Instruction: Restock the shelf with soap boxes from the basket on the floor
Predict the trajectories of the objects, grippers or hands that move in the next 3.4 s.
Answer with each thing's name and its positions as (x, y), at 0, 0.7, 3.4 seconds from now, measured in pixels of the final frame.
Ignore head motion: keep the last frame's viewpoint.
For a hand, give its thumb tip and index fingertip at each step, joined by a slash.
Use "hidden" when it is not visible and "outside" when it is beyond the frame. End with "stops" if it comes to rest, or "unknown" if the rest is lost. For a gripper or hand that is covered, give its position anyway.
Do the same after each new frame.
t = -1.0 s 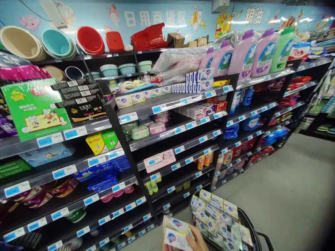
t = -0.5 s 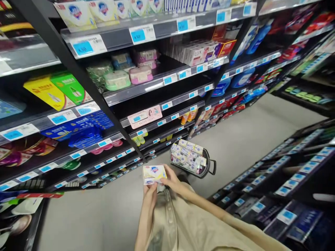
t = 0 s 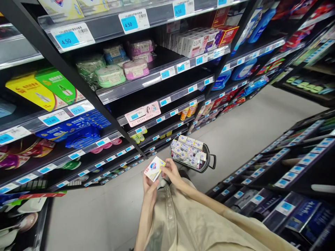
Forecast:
white and yellow soap boxes: (154, 169) (157, 172) (161, 178)
left hand: (158, 180)/(149, 166) (162, 181)/(152, 167) (161, 182)/(156, 170)
right hand: (160, 167)/(165, 164) (161, 167)/(162, 165) (162, 165)/(159, 174)

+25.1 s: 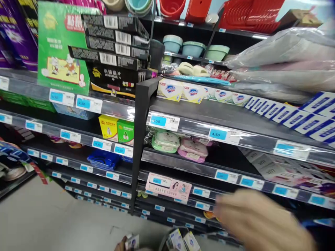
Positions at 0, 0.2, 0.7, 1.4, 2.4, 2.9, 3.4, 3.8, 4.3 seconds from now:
white and yellow soap box: hidden (141, 236) (188, 234) (176, 245) (172, 236) (170, 233) (171, 234) (171, 235) outside
right hand: (167, 158)/(165, 136) (171, 241)/(169, 221) (190, 250)/(197, 229) outside/(183, 236) outside/(182, 229) outside/(180, 227) outside/(181, 227) outside/(181, 229) outside

